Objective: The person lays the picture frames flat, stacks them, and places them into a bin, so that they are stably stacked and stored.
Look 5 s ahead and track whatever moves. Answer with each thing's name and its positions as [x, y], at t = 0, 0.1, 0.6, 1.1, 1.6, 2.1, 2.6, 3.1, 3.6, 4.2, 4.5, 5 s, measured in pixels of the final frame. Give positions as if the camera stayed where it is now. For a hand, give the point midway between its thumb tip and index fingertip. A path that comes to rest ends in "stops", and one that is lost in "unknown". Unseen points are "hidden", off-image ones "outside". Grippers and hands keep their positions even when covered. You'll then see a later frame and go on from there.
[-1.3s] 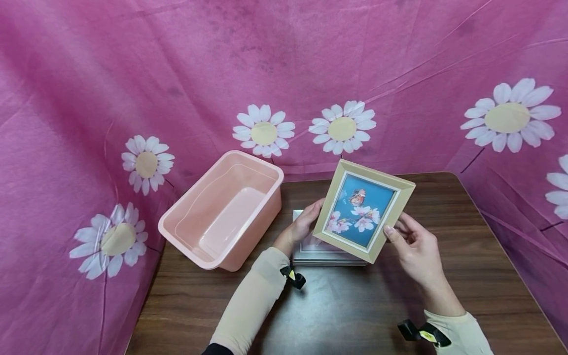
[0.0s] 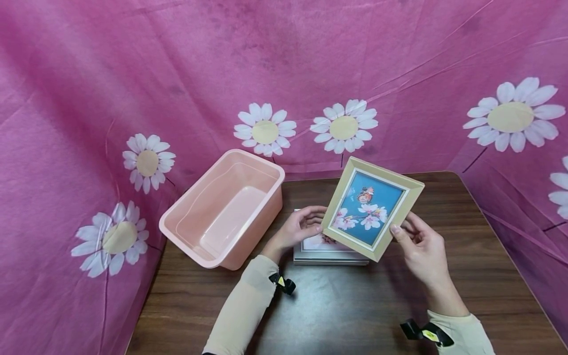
beige picture frame with blue butterfly picture: [370, 209] [371, 209] [372, 208] [371, 208] [365, 209] [360, 212] [355, 214] [350, 217] [343, 218] [340, 220] [338, 221] [335, 223]
left hand: [331, 221] [331, 223] [330, 227] [329, 227] [324, 226] [316, 226] [309, 221] [304, 217] [302, 213] [301, 211] [300, 208] [298, 207]
right hand: [404, 218] [404, 218] [406, 218] [405, 219] [399, 219] [413, 212] [415, 213] [410, 218] [401, 226] [397, 233] [394, 238] [387, 245]

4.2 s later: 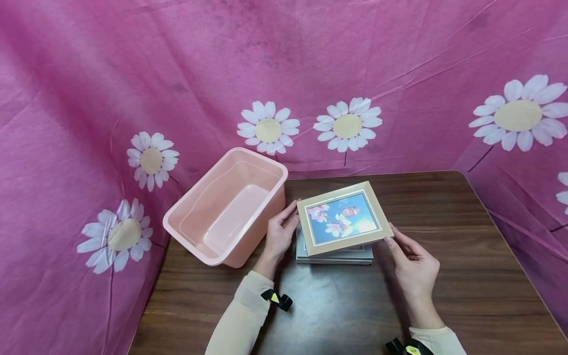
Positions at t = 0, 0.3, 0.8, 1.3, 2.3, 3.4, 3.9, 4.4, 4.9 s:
beige picture frame with blue butterfly picture: [343, 219] [340, 220] [337, 222] [335, 225] [333, 228] stops
right hand: [400, 233] [396, 238] [389, 245] [385, 251] [380, 254] stops

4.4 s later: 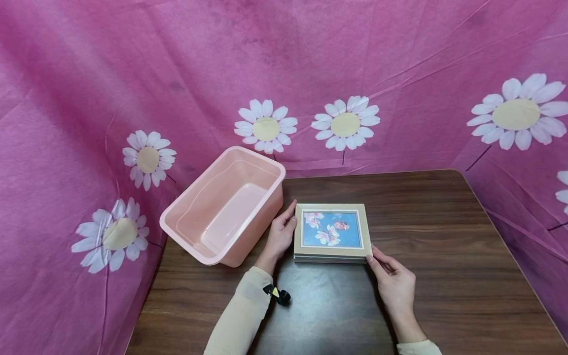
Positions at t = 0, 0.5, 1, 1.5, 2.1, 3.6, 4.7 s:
left hand: [302, 209] [302, 208] [300, 208] [298, 216] [297, 224] [302, 229] [302, 229]
right hand: [379, 255] [378, 255] [377, 254] [382, 247] [373, 231] [371, 228] [377, 225]

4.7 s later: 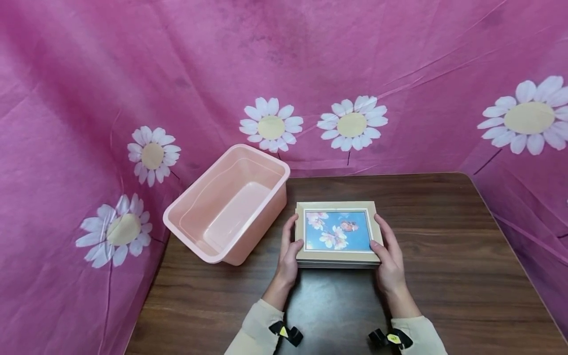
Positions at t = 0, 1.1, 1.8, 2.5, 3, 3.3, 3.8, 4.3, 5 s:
beige picture frame with blue butterfly picture: [338, 231] [334, 220] [335, 208] [330, 194] [320, 182] [312, 179] [295, 172] [279, 168] [253, 168]
stack of white and grey picture frames: [338, 265] [335, 259] [336, 252] [335, 240] [327, 233] [320, 228] [307, 221] [294, 215] [271, 211]
left hand: [305, 229] [297, 221] [293, 211] [280, 201] [270, 192] [259, 189] [240, 184] [223, 182] [202, 186]
right hand: [382, 228] [383, 214] [389, 202] [389, 178] [381, 161] [372, 154] [353, 143] [335, 136] [303, 134]

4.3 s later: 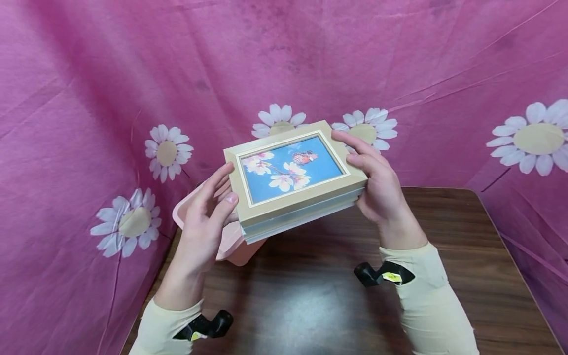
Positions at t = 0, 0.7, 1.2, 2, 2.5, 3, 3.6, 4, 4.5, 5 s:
beige picture frame with blue butterfly picture: [292, 170] [266, 169] [247, 173] [231, 175] [225, 178] [223, 181] [226, 182] [227, 182] [230, 187] [230, 189]
stack of white and grey picture frames: [304, 216] [280, 212] [263, 212] [249, 211] stops
left hand: [238, 180] [217, 183] [202, 189] [191, 194] [189, 199] [192, 203] [198, 202] [201, 202] [206, 206] [207, 205]
right hand: [348, 142] [316, 139] [292, 142] [270, 144] [261, 147] [256, 151] [255, 153] [256, 155] [256, 160] [256, 163]

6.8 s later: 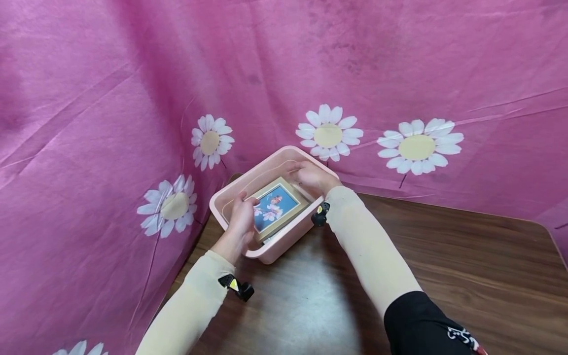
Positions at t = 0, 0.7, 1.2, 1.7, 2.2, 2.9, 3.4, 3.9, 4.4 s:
left hand: [256, 197] [253, 193] [254, 192] [252, 190] [255, 195] [259, 199] [266, 199] [280, 200] [297, 201]
right hand: [292, 173] [299, 162] [306, 163] [323, 165] [343, 173] [374, 183] [396, 190] [420, 200] [436, 206]

